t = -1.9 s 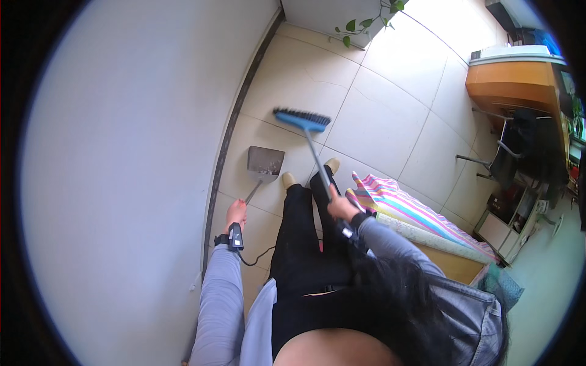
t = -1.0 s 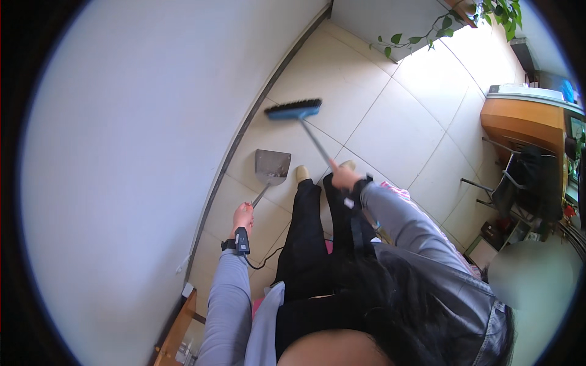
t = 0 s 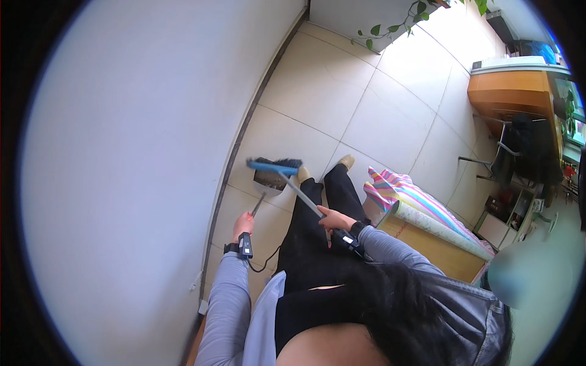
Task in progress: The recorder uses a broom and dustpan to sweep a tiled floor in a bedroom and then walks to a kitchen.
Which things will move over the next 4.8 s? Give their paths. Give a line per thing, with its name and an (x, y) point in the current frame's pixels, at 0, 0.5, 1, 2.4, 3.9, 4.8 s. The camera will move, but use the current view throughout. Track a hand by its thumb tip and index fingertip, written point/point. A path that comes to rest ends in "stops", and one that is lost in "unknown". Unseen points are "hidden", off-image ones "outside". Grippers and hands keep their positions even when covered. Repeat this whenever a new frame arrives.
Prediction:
blue broom with gray handle: (279, 172) (336, 123) (324, 148) (463, 162) (441, 124) (429, 112)
gray long-handled dustpan: (269, 182) (277, 173) (292, 164) (429, 115) (423, 107) (397, 86)
left hand: (250, 218)/(251, 215) (250, 213)/(253, 210) (256, 191)/(258, 192) (405, 98)/(402, 96) (409, 97)/(405, 96) (374, 75)/(367, 75)
right hand: (321, 223)/(318, 207) (361, 199)/(366, 184) (351, 222)/(354, 207) (446, 207)/(444, 206) (425, 163)/(422, 162) (411, 162)/(410, 157)

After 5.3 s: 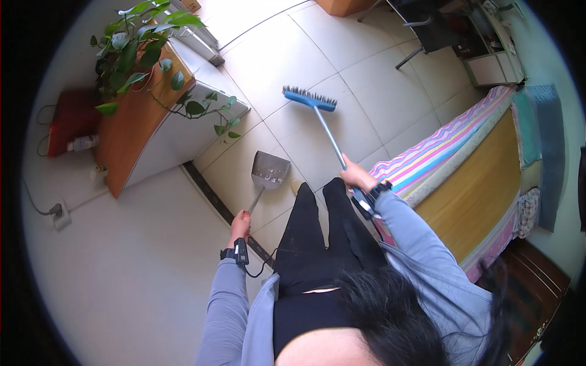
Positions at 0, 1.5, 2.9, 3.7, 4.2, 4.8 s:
blue broom with gray handle: (314, 106) (304, 157) (395, 82) (341, 55) (372, 18) (308, 48)
gray long-handled dustpan: (269, 172) (281, 163) (329, 92) (299, 71) (296, 69) (295, 64)
left hand: (248, 215)/(248, 212) (256, 192)/(257, 188) (296, 121)/(292, 121) (267, 101)/(266, 99) (272, 97)/(270, 100) (278, 92)/(277, 93)
right hand: (345, 172)/(343, 153) (348, 214)/(348, 198) (429, 152)/(426, 144) (333, 94)/(340, 99) (378, 50)/(385, 52) (368, 89)/(359, 81)

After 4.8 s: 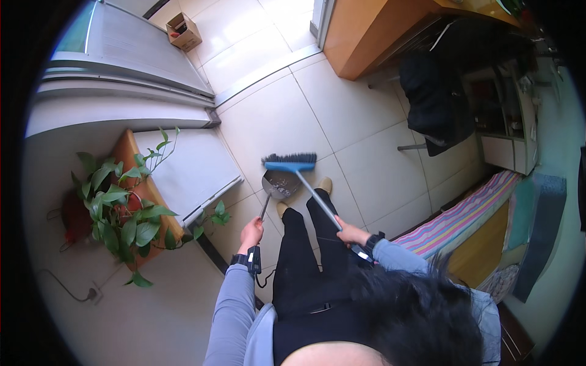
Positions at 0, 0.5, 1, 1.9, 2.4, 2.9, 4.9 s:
blue broom with gray handle: (295, 168) (306, 90) (280, 158) (301, 212) (275, 261) (311, 267) (316, 343)
gray long-handled dustpan: (279, 184) (278, 183) (265, 211) (248, 237) (251, 252) (242, 260) (296, 293)
left hand: (259, 223)/(259, 219) (258, 241)/(257, 234) (246, 262)/(245, 256) (224, 258)/(226, 255) (219, 270)/(220, 266) (213, 272)/(213, 269) (264, 290)/(269, 285)
right hand: (340, 235)/(337, 215) (347, 148)/(347, 128) (334, 217)/(325, 196) (298, 265)/(309, 250) (307, 313)/(310, 301) (287, 301)/(300, 292) (280, 347)/(283, 342)

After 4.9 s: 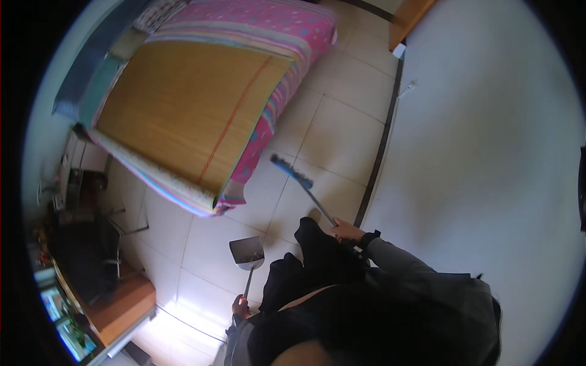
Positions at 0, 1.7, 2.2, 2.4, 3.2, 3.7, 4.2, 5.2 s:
blue broom with gray handle: (297, 178) (348, 65) (392, 36) (395, 36) outside outside outside outside
gray long-handled dustpan: (248, 254) (310, 106) (347, 42) (357, 26) outside outside outside outside
left hand: (246, 300)/(243, 295) (288, 120)/(285, 122) (331, 48)/(329, 50) (342, 29)/(342, 31) outside outside outside outside
right hand: (329, 230)/(328, 222) (376, 89)/(372, 92) (402, 54)/(402, 56) (405, 50)/(406, 53) (398, 10)/(398, 11) outside outside outside

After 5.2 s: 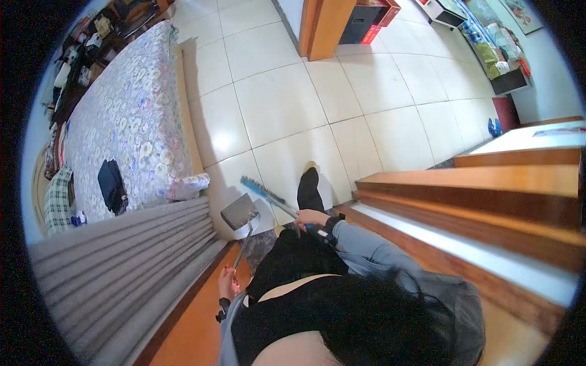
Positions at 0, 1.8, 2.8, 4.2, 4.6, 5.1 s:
blue broom with gray handle: (266, 196) (283, 44) (246, 26) (237, 39) (238, 8) (202, 41)
gray long-handled dustpan: (242, 216) (220, 87) (213, 78) (223, 58) (221, 60) (214, 65)
left hand: (234, 269)/(232, 266) (206, 130)/(205, 132) (202, 110)/(202, 113) (237, 64)/(236, 68) (238, 70)/(238, 73) (224, 78)/(224, 81)
right hand: (295, 223)/(298, 224) (277, 57)/(280, 56) (258, 26)/(261, 25) (261, 30)/(262, 30) (261, 2)/(263, 1) (231, 30)/(231, 32)

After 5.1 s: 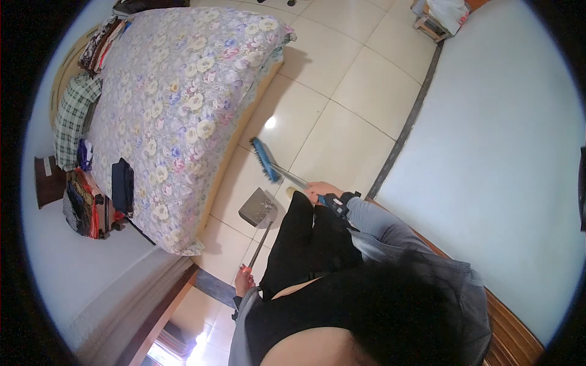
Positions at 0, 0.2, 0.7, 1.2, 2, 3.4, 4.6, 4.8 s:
blue broom with gray handle: (270, 164) (279, 154) (291, 101) (303, 69) (351, 102) (397, 71) (391, 48) (393, 46)
gray long-handled dustpan: (259, 210) (247, 210) (247, 185) (271, 152) (275, 113) (311, 64) (334, 29) (334, 30)
left hand: (246, 268)/(246, 267) (243, 265)/(242, 263) (246, 249)/(243, 246) (259, 222)/(257, 220) (235, 172)/(237, 168) (257, 91)/(257, 88) (307, 28)/(306, 30) (307, 25)/(306, 27)
right hand: (308, 186)/(307, 186) (326, 169)/(330, 171) (319, 148)/(325, 151) (342, 94)/(342, 95) (381, 168)/(382, 158) (390, 90)/(390, 96) (381, 70)/(382, 73) (382, 77)/(385, 84)

